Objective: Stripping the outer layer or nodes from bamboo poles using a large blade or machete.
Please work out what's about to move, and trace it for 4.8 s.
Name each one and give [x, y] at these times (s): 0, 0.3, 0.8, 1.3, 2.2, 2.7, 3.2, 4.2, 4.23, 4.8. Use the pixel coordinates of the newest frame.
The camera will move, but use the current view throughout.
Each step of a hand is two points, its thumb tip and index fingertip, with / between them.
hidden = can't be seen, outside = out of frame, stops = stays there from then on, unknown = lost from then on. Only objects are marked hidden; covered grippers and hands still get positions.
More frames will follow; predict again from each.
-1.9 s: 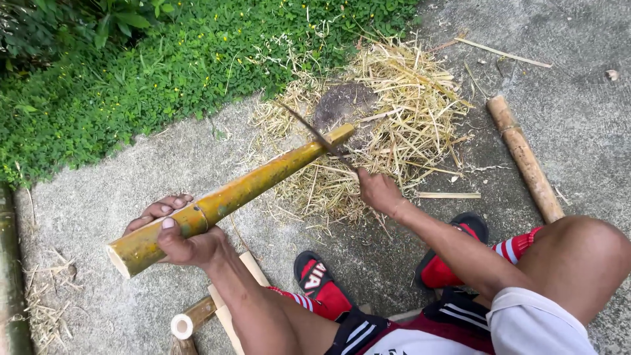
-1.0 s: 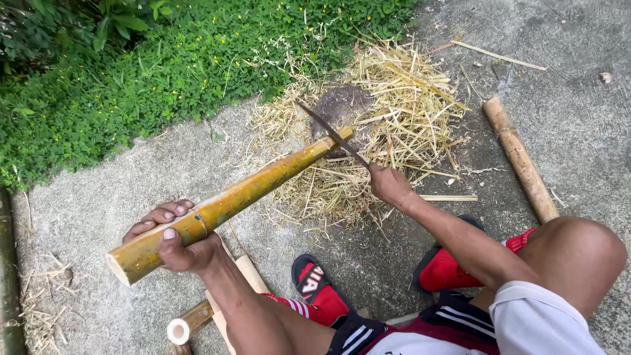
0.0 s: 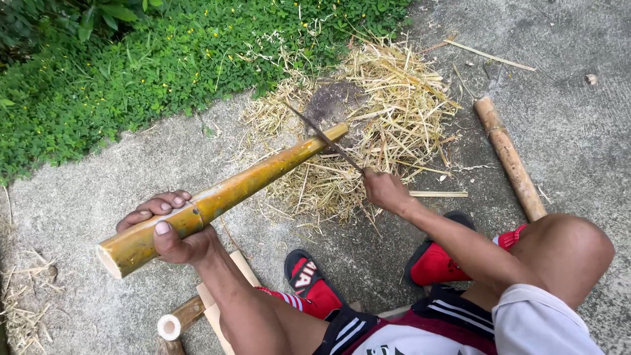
yellow bamboo pole: [219, 198] [224, 203] [226, 199] [228, 200] [215, 198] [209, 207] [216, 210] [212, 207] [212, 209] [209, 214]
machete: [331, 145] [338, 141] [349, 138] [346, 140] [384, 162] [301, 169] [325, 156] [326, 158] [335, 154] [323, 154]
left hand: [162, 226]/[141, 224] [167, 230]/[146, 224] [172, 227]/[148, 218] [181, 232]/[159, 221] [160, 228]/[118, 216] [158, 216]/[117, 222] [162, 220]/[119, 225] [157, 219]/[121, 226] [157, 219]/[122, 227] [155, 222]/[120, 232]
right hand: [373, 182]/[372, 180] [375, 175]/[373, 178] [379, 172]/[379, 176] [379, 173]/[378, 173] [385, 194]/[384, 180] [352, 200]/[350, 192] [361, 194]/[363, 198] [370, 191]/[372, 195] [372, 188]/[375, 194] [362, 194]/[361, 196]

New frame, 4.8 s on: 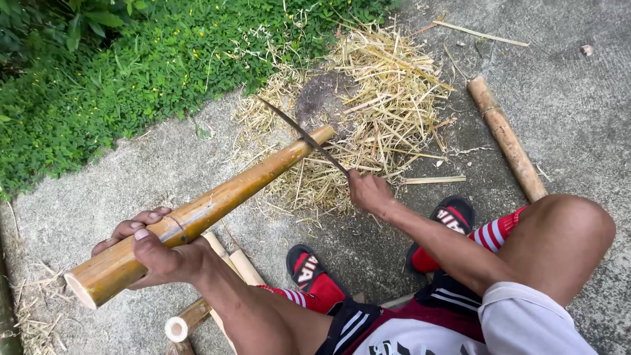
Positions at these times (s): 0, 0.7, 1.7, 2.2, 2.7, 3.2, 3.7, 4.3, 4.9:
machete: [314, 144] [329, 138] [319, 147] [298, 159] [327, 138] [332, 137] [341, 147] [328, 138] [338, 144]
left hand: [139, 227]/[105, 239] [134, 227]/[98, 238] [140, 228]/[104, 240] [150, 236]/[117, 240] [153, 233]/[118, 239] [149, 238]/[118, 242] [144, 238]/[110, 239] [141, 236]/[104, 241] [150, 234]/[113, 238]
right hand: [357, 181]/[355, 184] [367, 177]/[366, 178] [363, 177]/[364, 179] [351, 186]/[353, 188] [363, 176]/[365, 180] [366, 173]/[367, 174] [368, 178]/[368, 181] [361, 176]/[362, 180] [366, 180]/[364, 179]

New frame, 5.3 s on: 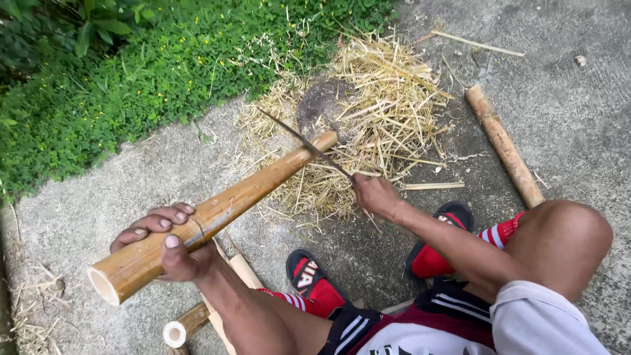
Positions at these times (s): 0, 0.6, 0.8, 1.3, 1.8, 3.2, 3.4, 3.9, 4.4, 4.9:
yellow bamboo pole: [210, 217] [201, 220] [201, 227] [188, 202] [225, 196] [266, 206] [272, 209] [273, 198] [273, 204] [276, 203]
machete: [317, 151] [319, 152] [347, 156] [362, 186] [358, 198] [254, 203] [235, 219] [246, 201] [235, 214] [230, 233]
left hand: [165, 234]/[130, 237] [161, 236]/[128, 240] [163, 234]/[128, 238] [155, 214]/[127, 224] [190, 194]/[164, 199] [250, 232]/[229, 228] [258, 240]/[235, 238] [257, 236]/[232, 240] [256, 234]/[230, 237] [254, 243]/[231, 246]
right hand: [354, 184]/[355, 186] [366, 179]/[365, 181] [369, 176]/[370, 178] [371, 206]/[365, 203] [367, 207]/[350, 211] [317, 245]/[310, 229] [309, 251]/[301, 233] [316, 241]/[309, 229] [316, 233]/[308, 220] [318, 247]/[309, 230]

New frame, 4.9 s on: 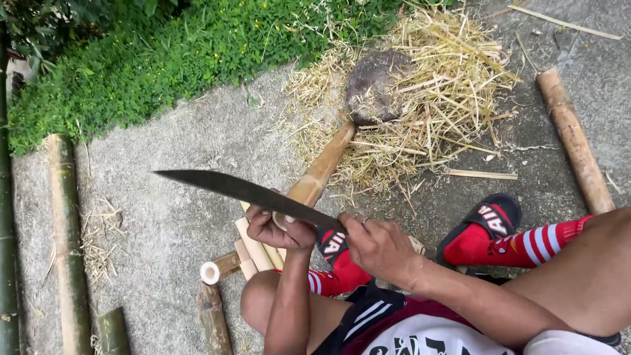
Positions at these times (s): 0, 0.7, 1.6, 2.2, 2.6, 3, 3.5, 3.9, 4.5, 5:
yellow bamboo pole: [315, 177] [316, 180] [317, 179] [300, 174] [270, 146] [300, 170] [311, 169] [315, 169] [315, 176] [313, 179]
machete: [268, 200] [299, 171] [282, 189] [345, 157] [374, 160] [316, 164] [259, 182] [289, 164] [276, 181] [301, 174]
left hand: [289, 212]/[267, 212] [293, 215]/[269, 215] [291, 214]/[267, 214] [278, 206]/[253, 193] [211, 160]/[194, 158] [270, 190]/[252, 177] [287, 198]/[269, 197] [281, 199]/[266, 197] [288, 202]/[270, 200] [283, 204]/[266, 201]
right hand: [351, 228]/[345, 209] [357, 211]/[355, 205] [352, 224]/[346, 210] [381, 195]/[378, 196] [388, 194]/[386, 197] [356, 206]/[355, 199] [337, 226]/[332, 211] [345, 206]/[345, 199] [343, 208]/[341, 201] [352, 219]/[352, 212]

